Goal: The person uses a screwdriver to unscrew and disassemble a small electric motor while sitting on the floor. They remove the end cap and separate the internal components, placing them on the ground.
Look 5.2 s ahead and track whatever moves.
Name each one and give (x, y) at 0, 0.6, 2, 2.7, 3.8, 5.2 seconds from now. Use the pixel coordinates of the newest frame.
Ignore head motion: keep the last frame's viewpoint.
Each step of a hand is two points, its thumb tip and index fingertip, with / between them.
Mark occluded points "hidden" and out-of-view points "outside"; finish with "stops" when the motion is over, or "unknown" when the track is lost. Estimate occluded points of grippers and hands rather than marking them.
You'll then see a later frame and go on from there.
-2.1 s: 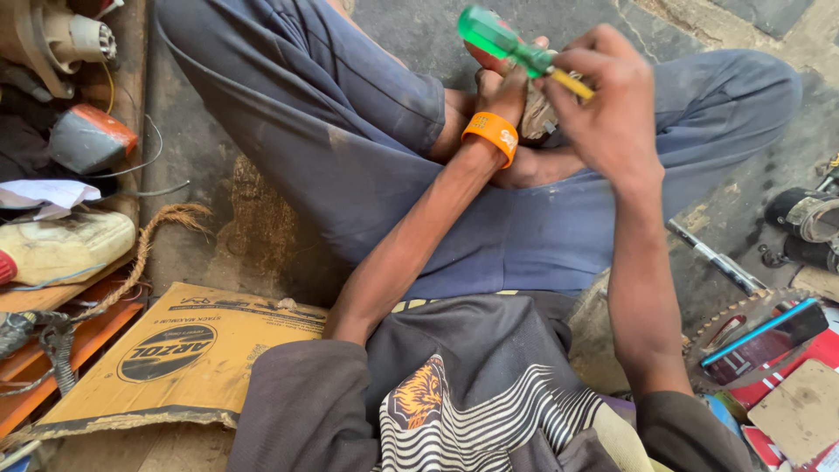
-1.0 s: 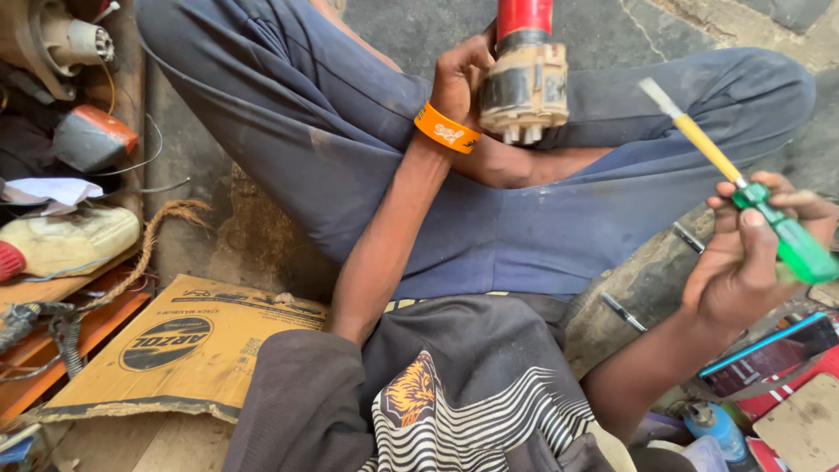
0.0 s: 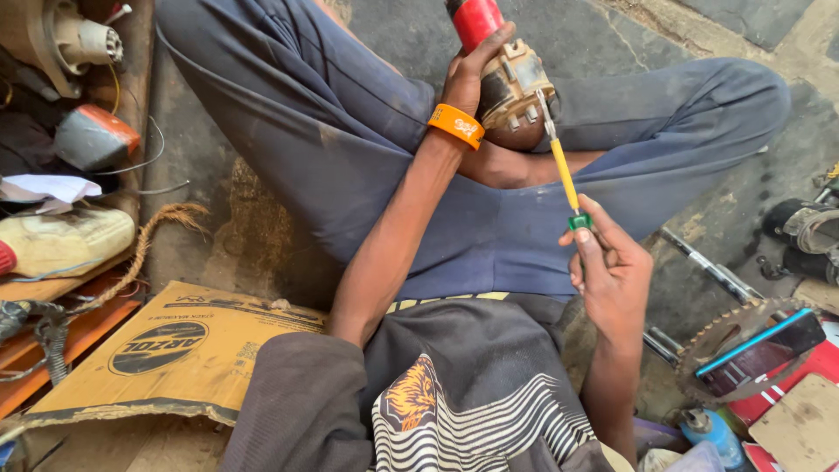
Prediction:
green-handled screwdriver with yellow shaft: (564, 174) (542, 193) (539, 162) (551, 154) (553, 153) (549, 172)
red cylindrical motor body: (480, 24) (507, 43) (480, 42) (471, 35) (465, 33) (513, 44)
left hand: (500, 29)/(510, 39) (524, 54)/(534, 54) (520, 40)/(504, 42) (511, 34)/(504, 55) (488, 30)/(492, 45) (523, 52)/(521, 37)
right hand: (583, 237)/(585, 201) (565, 240)/(543, 214) (539, 200)/(555, 173) (575, 210)/(583, 164) (571, 201)/(584, 179) (548, 193)/(543, 181)

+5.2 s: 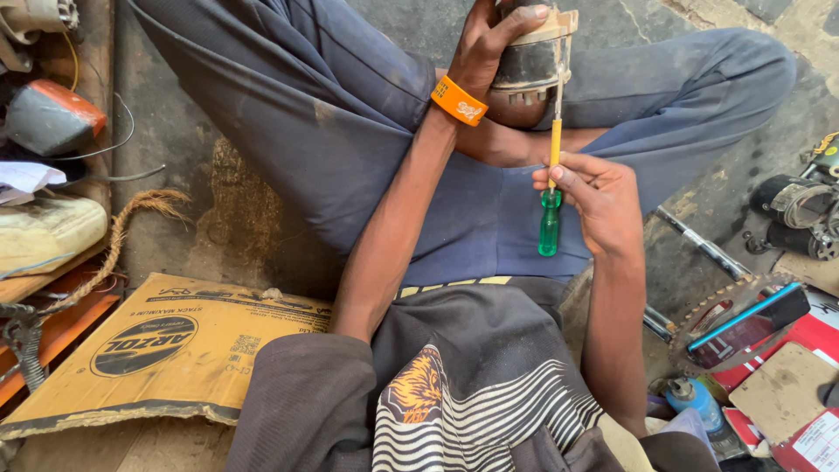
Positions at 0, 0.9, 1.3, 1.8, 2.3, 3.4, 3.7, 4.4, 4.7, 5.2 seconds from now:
green-handled screwdriver with yellow shaft: (556, 148) (556, 150) (563, 141) (571, 155) (565, 156) (551, 159) (556, 162) (552, 162) (571, 155) (568, 143)
red cylindrical motor body: (522, 7) (519, 4) (524, 8) hidden hidden (532, 17) (529, 13) (525, 6) outside outside
round black and metal motor end cap: (530, 68) (527, 65) (530, 66) (526, 58) (531, 67) (535, 83) (534, 80) (535, 73) (526, 54) (516, 50)
left hand: (534, 15)/outside (523, 9)/outside (523, 12)/outside (505, 7)/(512, 11) (522, 14)/(522, 10) (542, 29)/(533, 17) (538, 26)/(533, 14) (535, 17)/(532, 5) (513, 3)/outside outside
right hand: (555, 171)/(548, 158) (536, 158)/(537, 135) (549, 148)/(552, 131) (565, 139)/(544, 139) (579, 130)/(547, 140) (555, 162)/(541, 133) (544, 161)/(547, 144) (535, 240)/(549, 229) (590, 223)/(565, 201) (611, 206)/(574, 181)

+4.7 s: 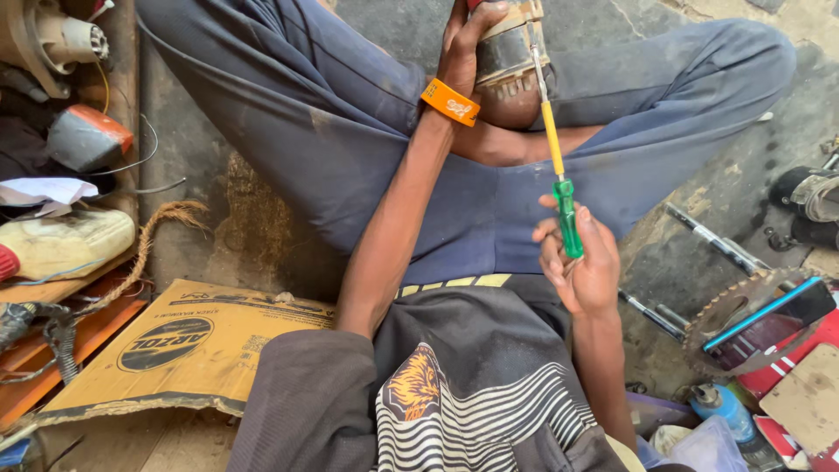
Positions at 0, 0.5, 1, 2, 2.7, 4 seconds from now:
green-handled screwdriver with yellow shaft: (554, 151) (552, 140) (554, 137) (555, 147) (615, 124) (650, 86)
red cylindrical motor body: (485, 4) outside outside outside outside outside
left hand: (493, 14)/outside (480, 8)/outside (487, 9)/outside (495, 8)/outside outside outside
right hand: (577, 215)/(553, 196) (596, 198)/(561, 176) (608, 199)/(581, 168) (581, 211)/(564, 172) (608, 179)/(616, 152) (700, 121)/(702, 85)

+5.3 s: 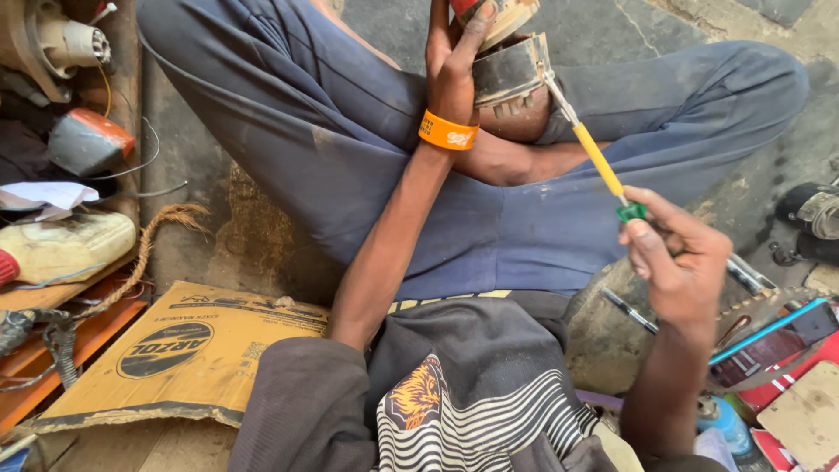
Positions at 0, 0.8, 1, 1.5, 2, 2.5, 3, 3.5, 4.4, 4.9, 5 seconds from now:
green-handled screwdriver with yellow shaft: (603, 168) (570, 173) (569, 174) (564, 175) (566, 107) (558, 193) (561, 217) (564, 267) (555, 193) (558, 201) (558, 201)
red cylindrical motor body: (485, 9) (513, 19) (509, 20) (496, 5) outside (466, 19) stops
round black and metal motor end cap: (510, 76) (525, 87) (520, 88) (517, 79) (505, 40) (497, 123) (511, 119) (522, 162) (483, 125) stops
left hand: (490, 13)/outside (510, 28)/(510, 3) (509, 30)/(508, 5) (502, 17)/outside outside (496, 84)/(479, 57) (515, 138)/(517, 58) (534, 239)/(535, 127) (496, 118)/(500, 97) (512, 128)/(509, 92) (511, 121)/(508, 89)
right hand: (637, 226)/(634, 189) (594, 231)/(566, 217) (589, 239)/(582, 212) (582, 226)/(562, 202) (576, 158)/(572, 136) (598, 220)/(560, 218) (584, 241)/(556, 242) (579, 267)/(552, 250) (583, 261)/(592, 225) (600, 263)/(582, 230) (599, 261)/(580, 228)

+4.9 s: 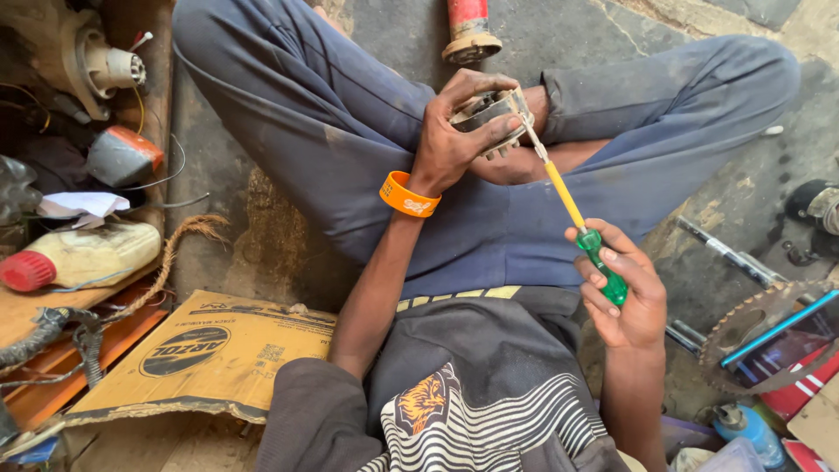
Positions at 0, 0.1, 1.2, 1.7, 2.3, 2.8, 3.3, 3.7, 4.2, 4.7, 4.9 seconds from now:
green-handled screwdriver with yellow shaft: (565, 197) (565, 197) (561, 180) (554, 187) (563, 208) (555, 210) (554, 214) (561, 215) (564, 207) (557, 199) (560, 199)
round black and metal motor end cap: (492, 122) (491, 119) (485, 110) (492, 113) (507, 137) (515, 142) (516, 145) (517, 147) (513, 137) (507, 131) (506, 131)
left hand: (514, 124)/(510, 90) (513, 116)/(510, 87) (491, 92)/(496, 80) (498, 98)/(500, 82) (527, 139)/(530, 111) (534, 141)/(540, 113) (541, 148)/(543, 121) (544, 149)/(545, 123) (539, 136)/(536, 112) (529, 122)/(523, 103) (528, 122)/(522, 104)
right hand: (611, 256)/(590, 224) (609, 254)/(589, 222) (586, 254)/(592, 209) (578, 246)/(577, 207) (564, 226)/(555, 212) (542, 220)/(554, 209) (549, 224)/(550, 210) (546, 216)/(541, 206) (544, 207)/(549, 185) (553, 189)/(543, 169) (545, 192)/(542, 175)

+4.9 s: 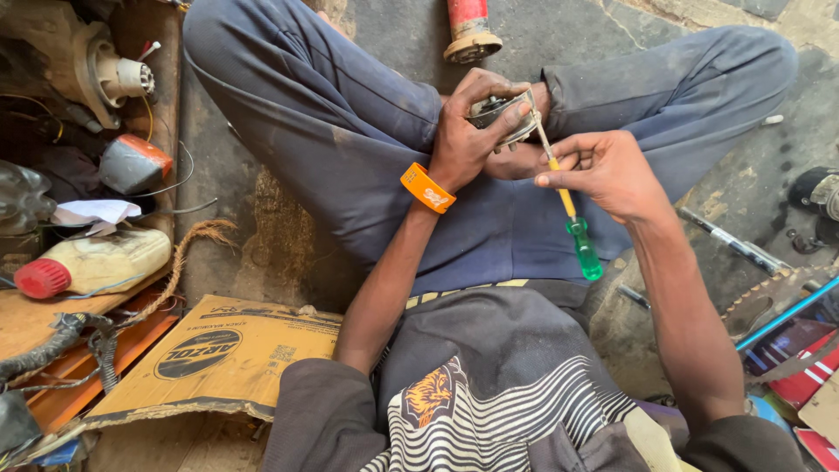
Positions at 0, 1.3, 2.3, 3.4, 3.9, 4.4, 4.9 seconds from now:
left hand: (526, 110)/(519, 92) (528, 113)/(519, 99) (517, 102)/(518, 86) (520, 103)/(517, 85) (531, 112)/(522, 92) (525, 100)/(519, 84) (522, 89)/(518, 78)
right hand: (546, 179)/(543, 163) (560, 187)/(542, 141) (548, 192)/(550, 178) (559, 171)/(539, 165) (543, 176)/(537, 163) (560, 179)/(548, 157) (560, 163)/(538, 136)

